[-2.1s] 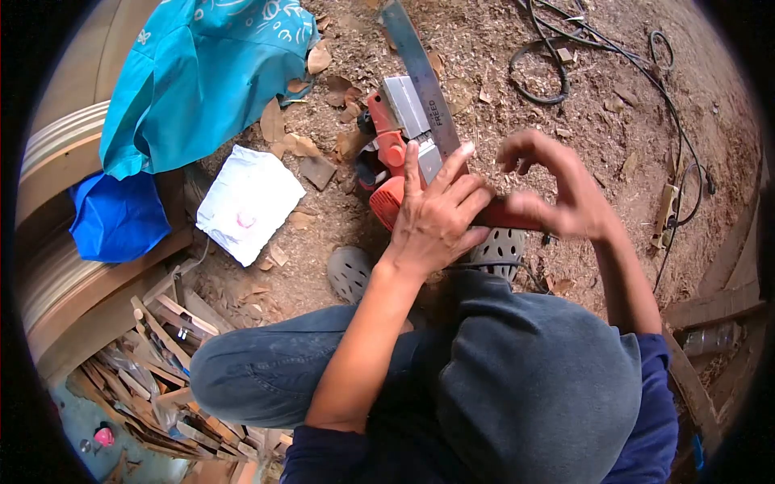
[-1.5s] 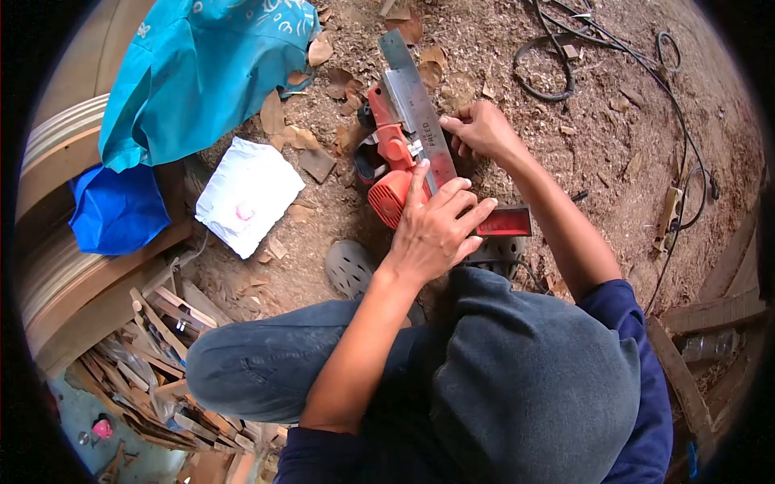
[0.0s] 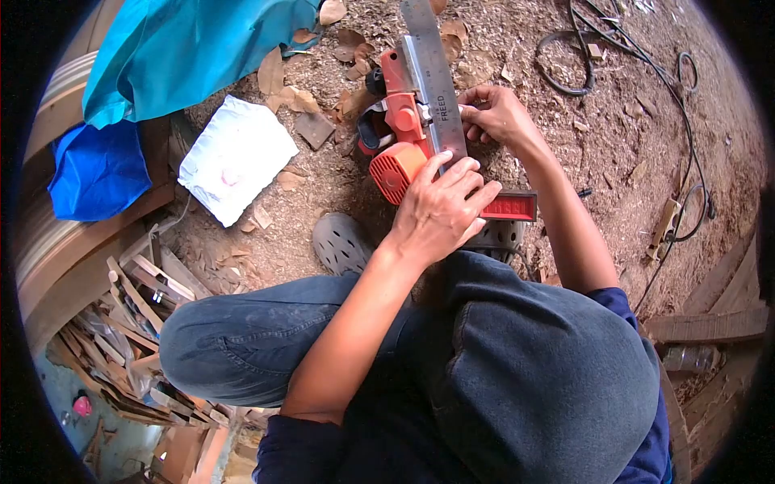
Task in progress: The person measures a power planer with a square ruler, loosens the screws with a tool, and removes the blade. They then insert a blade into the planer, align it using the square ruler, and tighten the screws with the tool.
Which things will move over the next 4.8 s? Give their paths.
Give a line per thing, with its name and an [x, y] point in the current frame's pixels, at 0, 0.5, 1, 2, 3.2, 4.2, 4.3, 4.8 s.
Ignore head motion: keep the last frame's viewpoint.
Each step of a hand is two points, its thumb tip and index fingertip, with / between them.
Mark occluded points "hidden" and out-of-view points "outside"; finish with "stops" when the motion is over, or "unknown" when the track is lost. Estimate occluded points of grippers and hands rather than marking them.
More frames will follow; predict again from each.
steel square ruler with red handle: [447, 123] [446, 124] [446, 124] [447, 124] [459, 117] [458, 119] [458, 124] [381, 84]
left hand: [479, 221]/[494, 186] [479, 221]/[494, 185] [480, 220]/[495, 185] [480, 219]/[494, 183] [488, 203]/[500, 173] [490, 209]/[504, 177] [488, 216]/[504, 184] [475, 184]/[474, 133]

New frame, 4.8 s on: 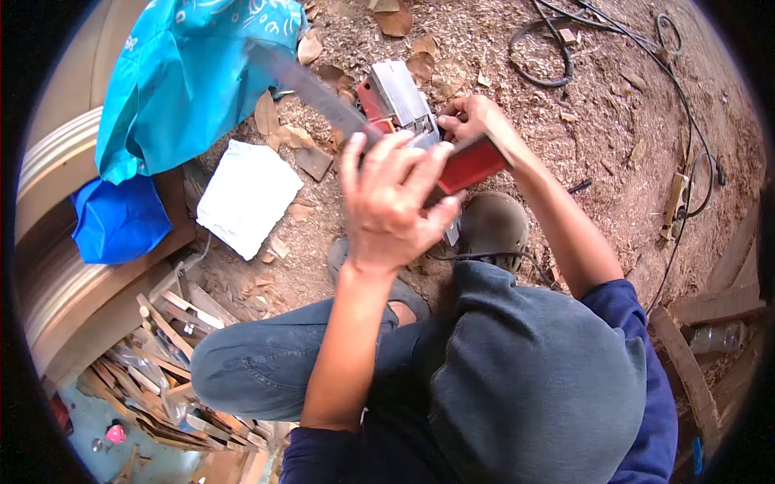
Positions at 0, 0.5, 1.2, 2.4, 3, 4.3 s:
steel square ruler with red handle: [351, 121] [497, 113] [546, 117] [566, 96] stops
red-orange power planer: [403, 131] [401, 143] [413, 149] [414, 145] [411, 148] [407, 141]
left hand: [458, 197]/[446, 149] [497, 194]/[517, 170] [392, 135]/[366, 97] [405, 144]/[364, 96] [395, 143]/[367, 116] [401, 147]/[376, 123]
right hand: [443, 118]/[445, 123] [521, 165]/[500, 159] [491, 134]/[486, 129] [558, 200]/[561, 189] [418, 134]/[417, 128] [420, 140]/[418, 133]

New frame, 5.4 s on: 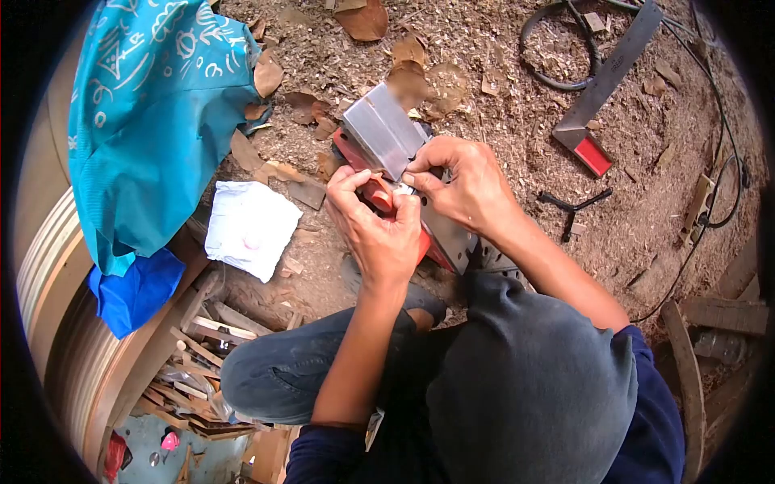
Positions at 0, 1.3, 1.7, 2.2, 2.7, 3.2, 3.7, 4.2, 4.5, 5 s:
right hand: [418, 178]/[416, 168] [407, 184]/[410, 177] [408, 187]/[411, 179] [409, 185]/[411, 176] [412, 190]/[409, 183] [409, 186]/[412, 178] [414, 189]/[409, 183] [412, 190]/[408, 182] [417, 185]/[411, 174] [419, 178]/[414, 168]

